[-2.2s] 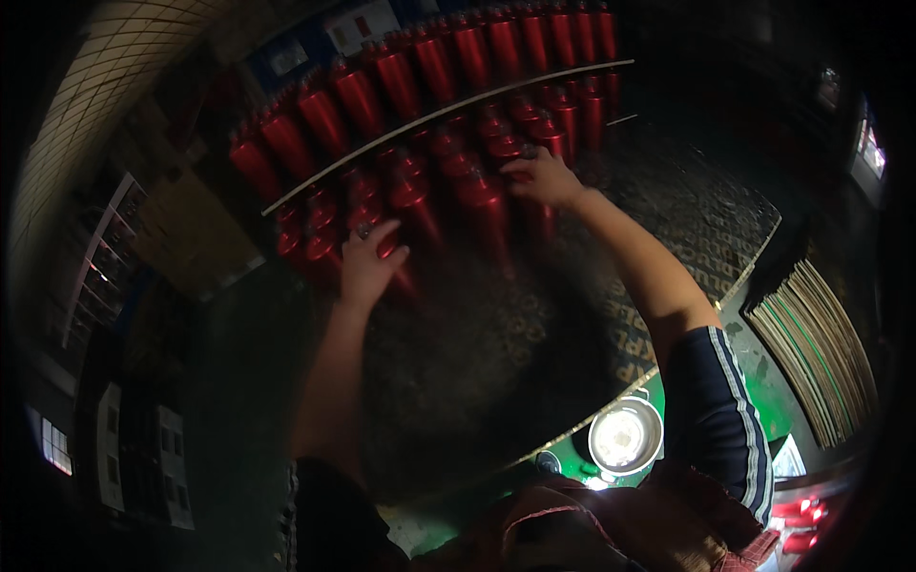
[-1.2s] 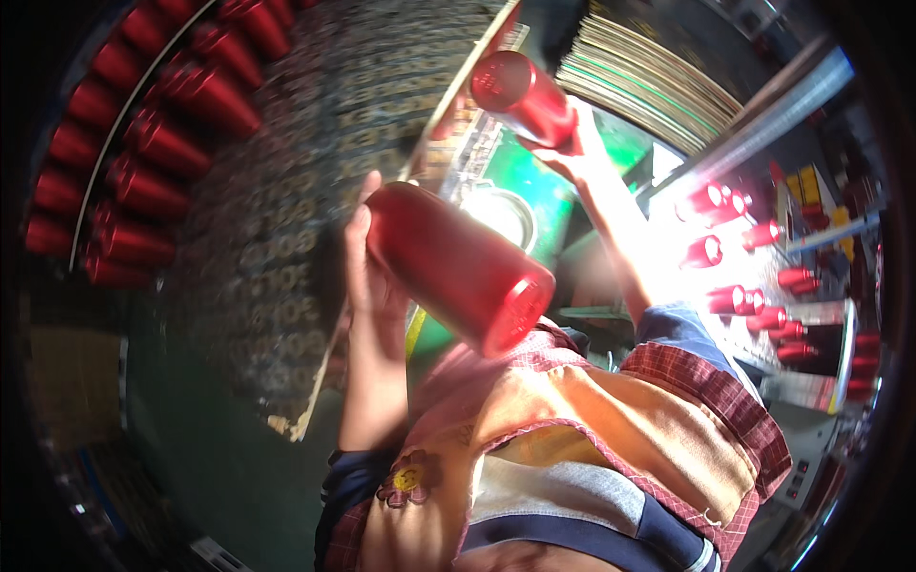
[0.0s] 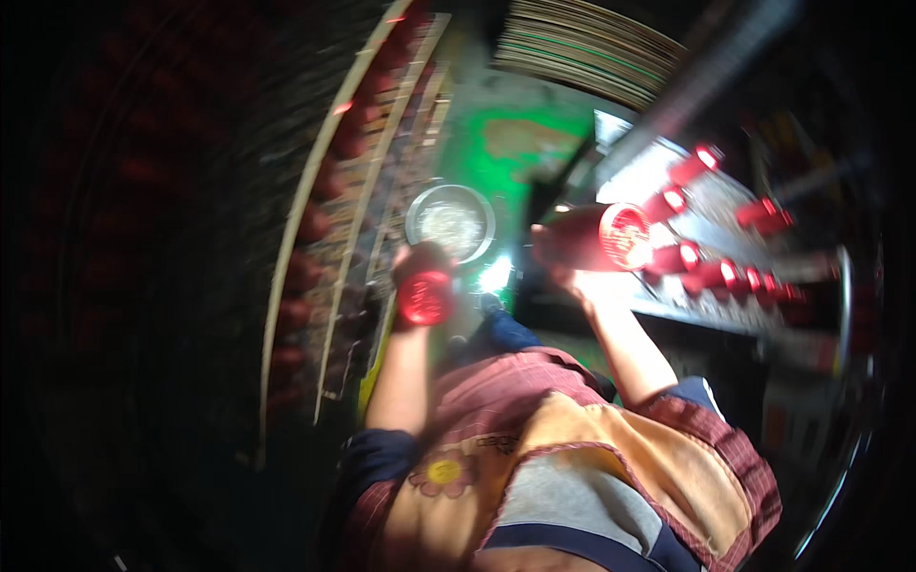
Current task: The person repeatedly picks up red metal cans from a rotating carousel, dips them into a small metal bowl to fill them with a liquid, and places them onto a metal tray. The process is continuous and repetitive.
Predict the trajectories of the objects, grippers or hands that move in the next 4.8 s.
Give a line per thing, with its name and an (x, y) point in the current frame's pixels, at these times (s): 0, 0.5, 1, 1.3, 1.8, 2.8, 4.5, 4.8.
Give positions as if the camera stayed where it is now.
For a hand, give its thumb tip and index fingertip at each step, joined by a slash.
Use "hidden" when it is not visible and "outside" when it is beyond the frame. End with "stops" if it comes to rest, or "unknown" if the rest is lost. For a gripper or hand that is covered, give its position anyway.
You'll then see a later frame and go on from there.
red metal bottle: (425, 286) (588, 317) (705, 183) (696, 182) (788, 213) hidden hidden hidden
red metal bottle: (598, 237) (703, 339) (729, 352) (742, 350) (787, 301) hidden hidden hidden
red metal bottle: hidden hidden hidden hidden hidden hidden (520, 245) (476, 201)
red metal bottle: (128, 184) (128, 184) (128, 184) (128, 184) (128, 184) (128, 184) (550, 128) (561, 130)
left hand: (409, 250)/(434, 245) (551, 248)/(567, 250) (704, 167)/(709, 155) (694, 166)/(700, 155) (750, 217)/(745, 210) (301, 475)/(273, 454) (508, 204)/(536, 195) (486, 194)/(511, 185)
right hand: (582, 212)/(556, 206) (734, 330)/(722, 315) (749, 361)/(743, 350) (758, 354)/(754, 346) (780, 307)/(787, 290) (669, 128)/(667, 106) (587, 121)/(570, 124) (571, 124)/(552, 126)

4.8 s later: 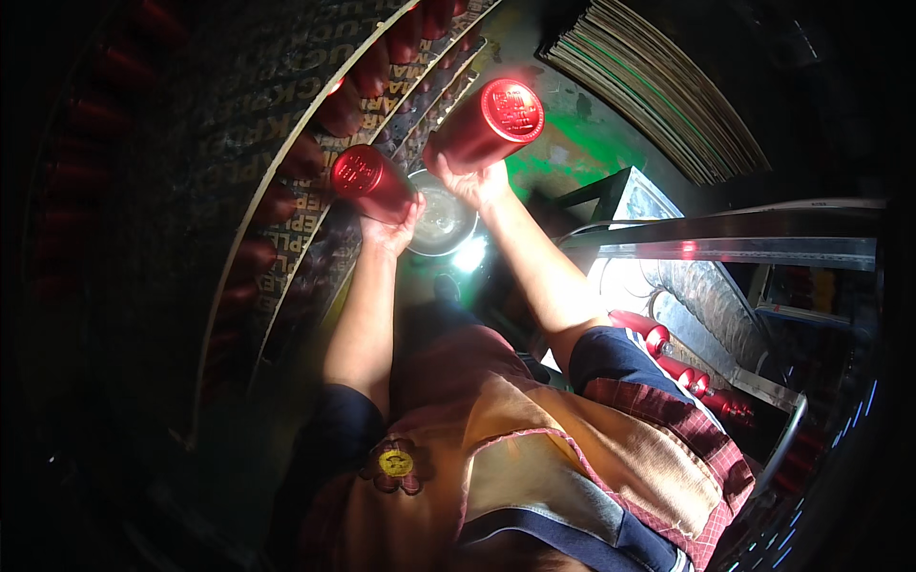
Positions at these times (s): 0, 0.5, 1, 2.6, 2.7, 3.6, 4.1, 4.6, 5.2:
red metal bottle: (374, 184) (361, 261) (485, 344) hidden hidden hidden hidden hidden hidden
red metal bottle: (487, 126) (567, 294) (610, 426) hidden hidden hidden hidden hidden hidden
red metal bottle: hidden hidden hidden hidden hidden (98, 333) (185, 409) (311, 212) (367, 285)
red metal bottle: hidden hidden hidden (76, 111) (76, 111) (208, 107) (427, 147) (466, 148) (582, 386)
left hand: (368, 185)/(399, 179) (368, 240)/(399, 237) (476, 307)/(491, 299) (53, 298)/(39, 286) (48, 276)/(34, 263) (69, 371)/(62, 353) (172, 309)/(204, 279) (323, 196)/(352, 186) (361, 256)/(388, 261)
right hand: (482, 125)/(452, 123) (573, 254)/(547, 249) (643, 435)/(637, 420) (95, 137)/(74, 125) (85, 134)/(67, 121) (221, 57)/(248, 29) (438, 151)/(412, 139) (471, 145)/(442, 142) (616, 391)/(605, 371)

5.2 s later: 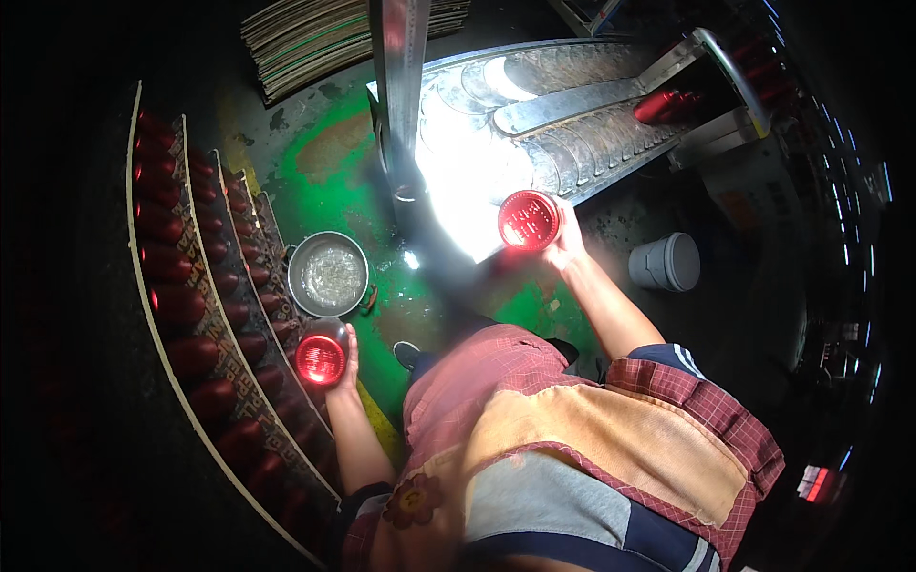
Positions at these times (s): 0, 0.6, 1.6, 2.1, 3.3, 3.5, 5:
red metal bottle: (323, 353) (575, 146) hidden hidden hidden hidden hidden
red metal bottle: (530, 223) (587, 134) hidden hidden hidden hidden hidden
red metal bottle: hidden hidden outside (162, 557) (213, 414) (219, 322) (580, 155)
red metal bottle: hidden hidden (108, 517) (97, 496) (182, 250) (207, 211) (613, 136)
left hand: (304, 342)/(319, 323) (571, 162)/(574, 144) (185, 567)/(177, 565) (150, 552)/(143, 558) (194, 407)/(194, 376) (219, 310)/(233, 286) (571, 174)/(580, 159)
right hand: (555, 194)/(529, 194) (578, 131)/(582, 113) (130, 399)/(114, 408) (109, 484)/(97, 487) (211, 220)/(207, 227) (232, 192)/(221, 210) (586, 138)/(592, 121)

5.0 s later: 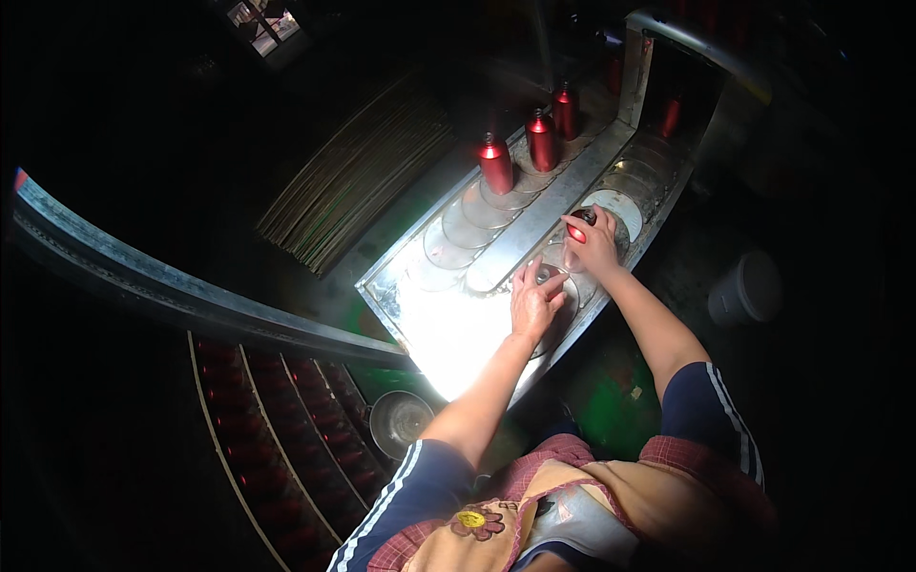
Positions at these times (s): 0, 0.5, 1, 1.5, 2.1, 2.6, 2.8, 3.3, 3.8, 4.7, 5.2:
red metal bottle: (545, 293) (511, 358) hidden hidden hidden hidden hidden hidden hidden hidden hidden
red metal bottle: (580, 240) (544, 332) hidden hidden hidden hidden hidden hidden hidden hidden hidden
red metal bottle: hidden hidden outside outside outside (304, 523) (301, 498) (322, 516) (431, 512) (658, 290) (593, 408)
red metal bottle: hidden hidden (180, 564) (180, 544) (224, 525) (268, 446) (277, 444) (345, 468) (662, 314) (720, 193) hidden
left hand: (563, 299)/(565, 277) (369, 517)/(370, 508) outside outside outside (296, 508)/(304, 496) (310, 487)/(315, 477) (327, 498)/(328, 481) (383, 474)/(411, 451) (653, 295)/(658, 279) (408, 567)/(401, 560)
right hand: (570, 241)/(566, 218) (429, 432)/(414, 434) (206, 530)/(191, 531) (192, 545)/(179, 544) (207, 489)/(208, 474) (282, 426)/(280, 439) (290, 423)/(284, 438) (357, 434)/(338, 451) (675, 286)/(681, 267) (728, 307)/(729, 294) (449, 427)/(434, 430)

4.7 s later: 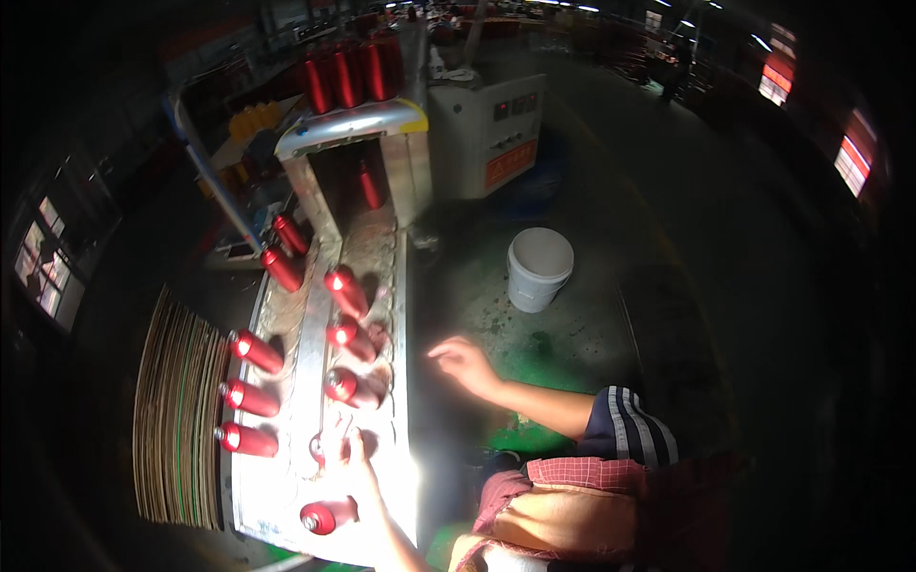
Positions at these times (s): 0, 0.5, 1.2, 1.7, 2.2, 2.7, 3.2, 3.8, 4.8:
red metal bottle: (334, 448) outside hidden hidden hidden hidden hidden hidden hidden
red metal bottle: hidden hidden hidden hidden hidden outside outside outside (349, 405)
red metal bottle: hidden hidden hidden hidden hidden outside outside (419, 485) (354, 273)
left hand: (355, 433)/(346, 419) outside unknown
right hand: (438, 364)/(427, 356) outside unknown

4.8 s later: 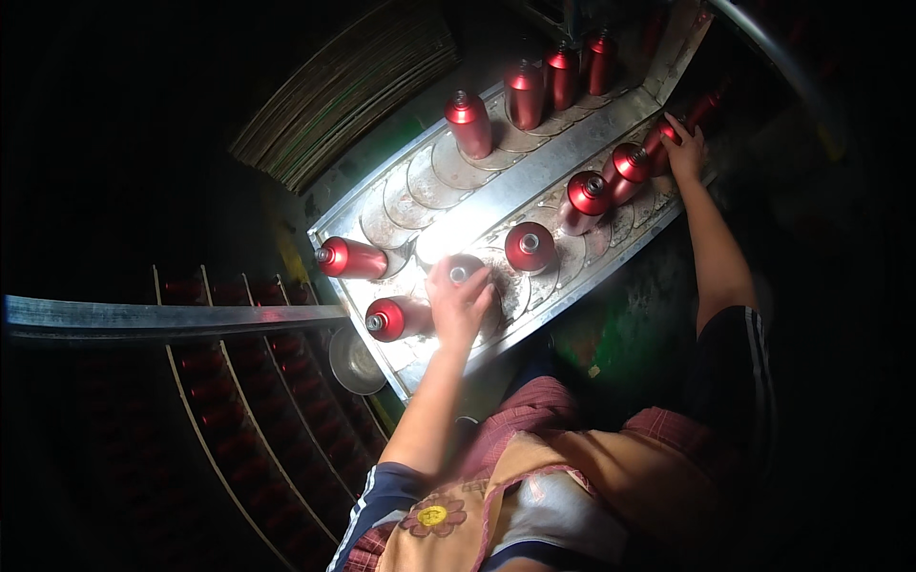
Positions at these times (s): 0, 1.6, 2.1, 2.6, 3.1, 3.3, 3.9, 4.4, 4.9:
red metal bottle: hidden (202, 518) (204, 525) (247, 556) (277, 537) (266, 477) (289, 453) (392, 490) (544, 168)
red metal bottle: hidden (168, 471) (176, 471) (204, 419) (260, 362) (272, 352) (329, 433) (749, 303) (733, 174)
left hand: (488, 290)/(487, 272) (192, 515)/(181, 514) (200, 523)/(190, 527) outside/(226, 568) (263, 520)/(256, 501) (267, 471)/(263, 456) (299, 443)/(299, 425) (354, 469)/(372, 459) (483, 144)/(445, 103)
right hand: (661, 133)/(664, 112) (168, 481)/(157, 480) (175, 480)/(167, 480) (172, 425)/(175, 422) (257, 368)/(255, 374) (270, 352)/(264, 366) (313, 407)/(303, 422) (803, 291)/(803, 272) (725, 159)/(726, 135)

